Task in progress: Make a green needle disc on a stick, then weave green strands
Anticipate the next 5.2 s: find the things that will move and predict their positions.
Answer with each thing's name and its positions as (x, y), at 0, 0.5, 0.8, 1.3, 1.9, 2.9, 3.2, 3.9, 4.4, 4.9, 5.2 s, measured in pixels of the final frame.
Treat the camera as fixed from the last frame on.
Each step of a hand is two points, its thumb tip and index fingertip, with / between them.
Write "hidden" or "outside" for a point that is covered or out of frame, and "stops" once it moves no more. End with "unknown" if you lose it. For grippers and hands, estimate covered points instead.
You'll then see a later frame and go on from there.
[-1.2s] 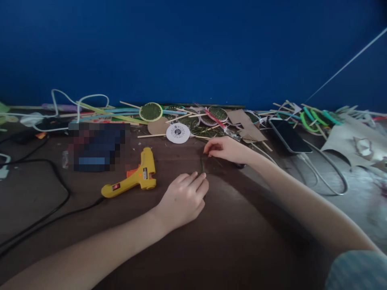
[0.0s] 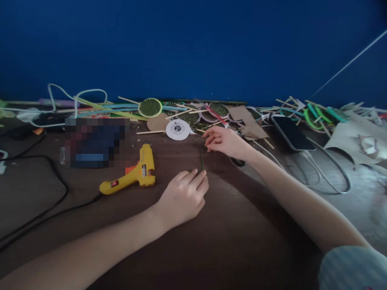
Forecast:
thin green needle strand: (203, 153) (201, 156) (198, 142) (202, 156) (201, 157) (202, 158) stops
right hand: (209, 148)/(204, 139) (205, 149)/(202, 148) (202, 143)/(201, 140) (206, 149)/(204, 151) (202, 144)/(201, 146) (203, 149)/(200, 143) (203, 152)/(200, 146) (211, 160)/(203, 151) (209, 167)/(202, 158) (213, 161)/(215, 157) (212, 149)/(215, 150)

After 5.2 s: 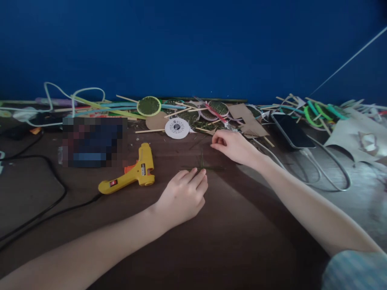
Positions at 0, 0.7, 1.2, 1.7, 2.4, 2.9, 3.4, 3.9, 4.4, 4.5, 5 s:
thin green needle strand: hidden hidden hidden hidden hidden hidden (209, 133) (204, 144) (215, 144) (215, 147) (214, 159)
right hand: (211, 148)/(214, 149) (206, 167)/(211, 164) (203, 166)/(208, 164) (203, 161)/(207, 157) (204, 167)/(198, 168) (204, 166)/(197, 166) (212, 138)/(207, 135) (205, 143)/(207, 145) (210, 137)/(213, 139) (210, 140)/(212, 139) (218, 156)/(211, 160)

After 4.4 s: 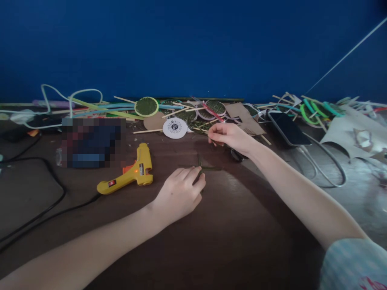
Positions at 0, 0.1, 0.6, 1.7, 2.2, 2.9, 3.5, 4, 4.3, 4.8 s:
thin green needle strand: (212, 143) (212, 146) (211, 158) (216, 156) (217, 166) (216, 161) (215, 161) (215, 163) (217, 166) (218, 170)
right hand: (207, 136)/(210, 138) (207, 139)/(208, 138) (214, 155)/(208, 159) (227, 168)/(225, 166) (223, 173)/(217, 170) (221, 165)/(221, 166) (220, 164)/(218, 165) (225, 165)/(220, 170) (226, 172)/(221, 171) (225, 173)/(218, 175)

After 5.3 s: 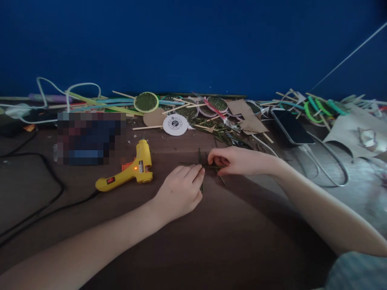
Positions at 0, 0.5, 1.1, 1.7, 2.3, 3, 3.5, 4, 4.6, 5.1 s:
thin green needle strand: (218, 172) (214, 173) (207, 173) (208, 173) (207, 174) (205, 173) (205, 172) (205, 171) (205, 170) (204, 166)
right hand: (219, 174)/(213, 166) (213, 175)/(213, 162) (205, 175)/(209, 164) (205, 160)/(210, 160) (205, 162)/(210, 160) (204, 161)/(209, 160) (203, 161)/(209, 159) (204, 161)/(208, 159) (204, 160)/(208, 159) (211, 148)/(213, 148)

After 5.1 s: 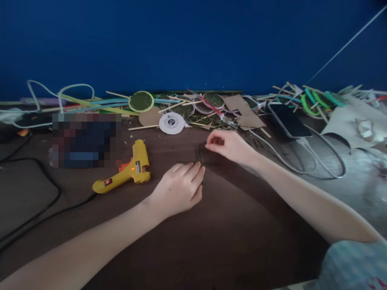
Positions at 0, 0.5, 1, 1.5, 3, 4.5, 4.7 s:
thin green needle strand: hidden (216, 132) (220, 132) (225, 134) (228, 137) (200, 158) (200, 159)
right hand: (208, 146)/(210, 146) (217, 133)/(218, 131) (220, 129)/(222, 129) (227, 137)/(222, 132) (224, 131)/(224, 130) (199, 143)/(200, 147) (199, 145)/(200, 150)

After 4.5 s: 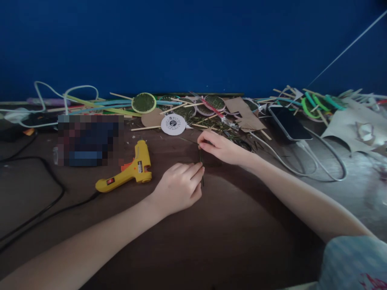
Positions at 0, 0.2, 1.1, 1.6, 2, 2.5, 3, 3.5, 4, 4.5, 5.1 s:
thin green needle strand: (201, 159) (201, 160) (202, 163) (202, 163) (203, 166) stops
right hand: (201, 144)/(201, 148) (200, 146)/(201, 151) (202, 149)/(202, 152) (202, 147)/(203, 151) (203, 150)/(205, 156) (204, 154)/(208, 156) (203, 159)/(205, 158) (203, 160)/(201, 159) (204, 160)/(197, 162) stops

